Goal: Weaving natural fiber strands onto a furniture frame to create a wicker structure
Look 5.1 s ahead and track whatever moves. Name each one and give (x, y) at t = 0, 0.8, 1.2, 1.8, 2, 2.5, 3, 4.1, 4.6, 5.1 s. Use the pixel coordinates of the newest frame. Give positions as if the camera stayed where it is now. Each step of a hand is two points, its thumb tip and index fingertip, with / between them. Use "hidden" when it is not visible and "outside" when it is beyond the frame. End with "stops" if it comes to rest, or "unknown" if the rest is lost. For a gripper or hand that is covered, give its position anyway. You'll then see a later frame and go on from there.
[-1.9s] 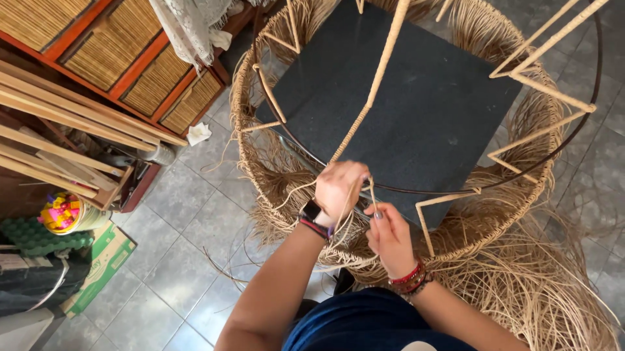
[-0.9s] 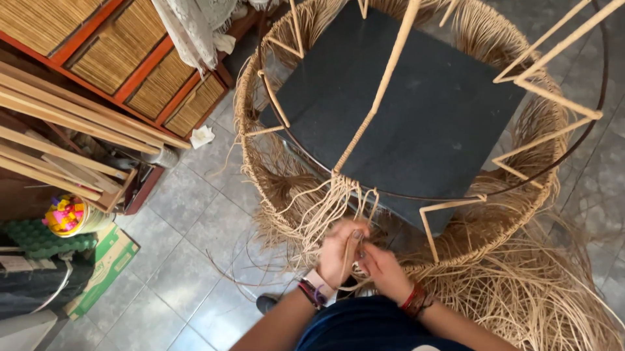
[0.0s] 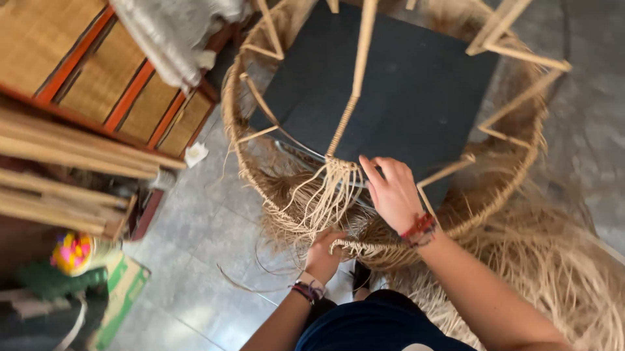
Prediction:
left hand: (337, 249)/(346, 234) outside outside outside outside outside outside outside outside outside
right hand: (369, 181)/(359, 160) outside outside outside outside outside outside outside outside outside

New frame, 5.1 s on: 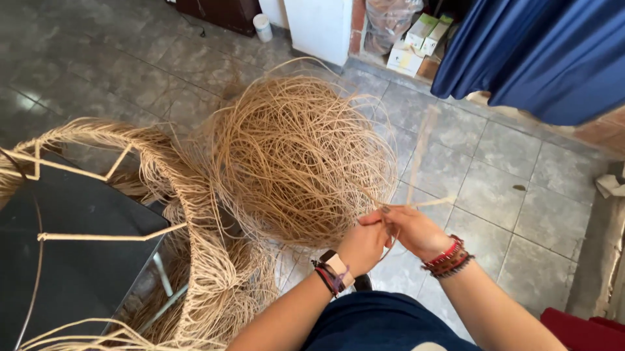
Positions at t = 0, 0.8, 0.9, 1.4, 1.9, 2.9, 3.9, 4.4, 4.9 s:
tan fiber strand: (406, 207) (406, 219) (414, 229) (400, 219) (419, 211) (416, 198) (408, 204) (399, 204) (398, 210)
left hand: (390, 232)/(384, 243) (365, 185)/(371, 181) (351, 176)/(357, 172) (377, 200)/(390, 207) (364, 172)/(374, 176) (358, 172)/(367, 171) (381, 176)/(399, 179) (390, 195)/(411, 198) (384, 189)/(408, 191)
right hand: (382, 209)/(376, 221) (410, 225)/(407, 243) (416, 233)/(414, 251) (405, 230)/(404, 245) (414, 235)/(422, 252) (423, 216)/(417, 234) (419, 224)/(401, 233) (410, 224)/(390, 227) (412, 232)/(395, 241)

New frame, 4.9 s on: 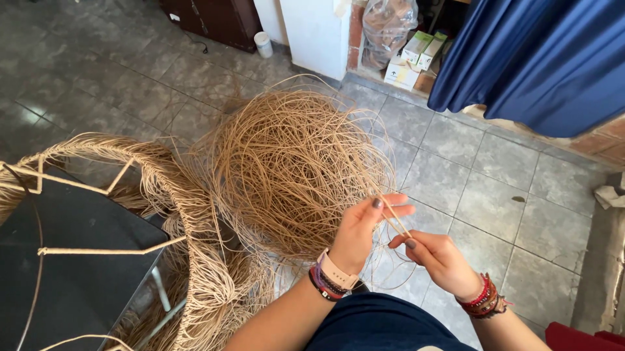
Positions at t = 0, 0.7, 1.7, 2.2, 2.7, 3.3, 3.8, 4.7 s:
tan fiber strand: (395, 219) (406, 218) (375, 243) (291, 296) outside outside outside (55, 340)
left hand: (381, 199)/(404, 201) (410, 227)/(417, 234) (334, 274)/(334, 271) outside/(272, 350) outside outside outside outside
right hand: (410, 241)/(394, 250) (423, 243)/(411, 253) (409, 241)/(409, 240) (324, 268)/(328, 263) (225, 344)/(236, 334) outside outside (69, 278)/(74, 284)

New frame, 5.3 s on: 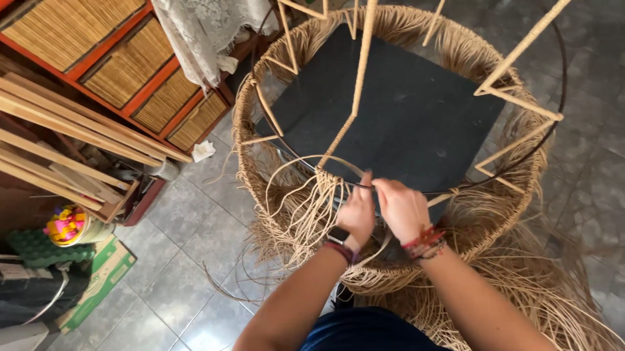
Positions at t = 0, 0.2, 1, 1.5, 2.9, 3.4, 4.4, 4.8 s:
tan fiber strand: (353, 169) (388, 202) (391, 201) (375, 205) (351, 199) (347, 187) (348, 182) (346, 181)
left hand: (367, 192)/(367, 179) (384, 219)/(384, 223) (391, 218)/(387, 214) (355, 256)/(367, 256) (350, 248)/(352, 246) (335, 257)/(330, 271) (345, 266)/(346, 271) (343, 259)/(343, 267)
right hand: (380, 191)/(380, 182) (392, 222)/(393, 201) (395, 223)/(391, 224) (370, 224)/(371, 225) (353, 218)/(347, 217) (350, 218)/(344, 218) stops

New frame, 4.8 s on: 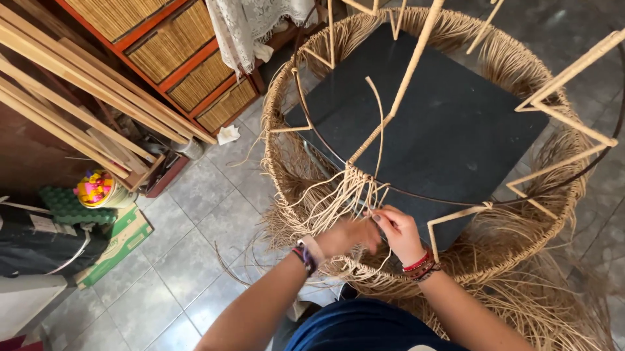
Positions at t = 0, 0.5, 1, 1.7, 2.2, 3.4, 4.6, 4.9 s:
tan fiber strand: (376, 180) (371, 205) (379, 199) (385, 191) (383, 195) hidden hidden hidden
left hand: (362, 258)/(361, 266) (351, 257)/(344, 259) (379, 221)/(374, 214) (381, 159)/(384, 160) (380, 162)/(381, 158) (360, 273)/(373, 273) outside outside
right hand: (373, 217)/(367, 215) (373, 216)/(367, 214) (382, 216)/(373, 216) (386, 221)/(378, 227) (382, 238)/(374, 244) (413, 266)/(420, 240) outside outside

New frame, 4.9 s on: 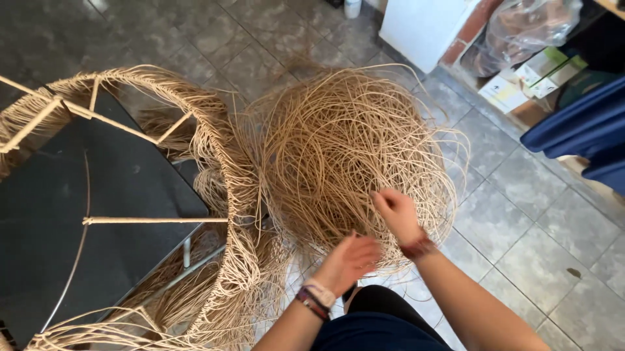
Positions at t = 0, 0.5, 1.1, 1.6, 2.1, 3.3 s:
tan fiber strand: (373, 200) (423, 311) outside outside outside outside
left hand: (353, 230)/(376, 237) (399, 271)/(406, 276) (399, 341)/outside outside outside outside
right hand: (373, 197)/(378, 212) (463, 324)/(438, 314) outside outside (493, 320)/(469, 300) (488, 302)/(460, 300)

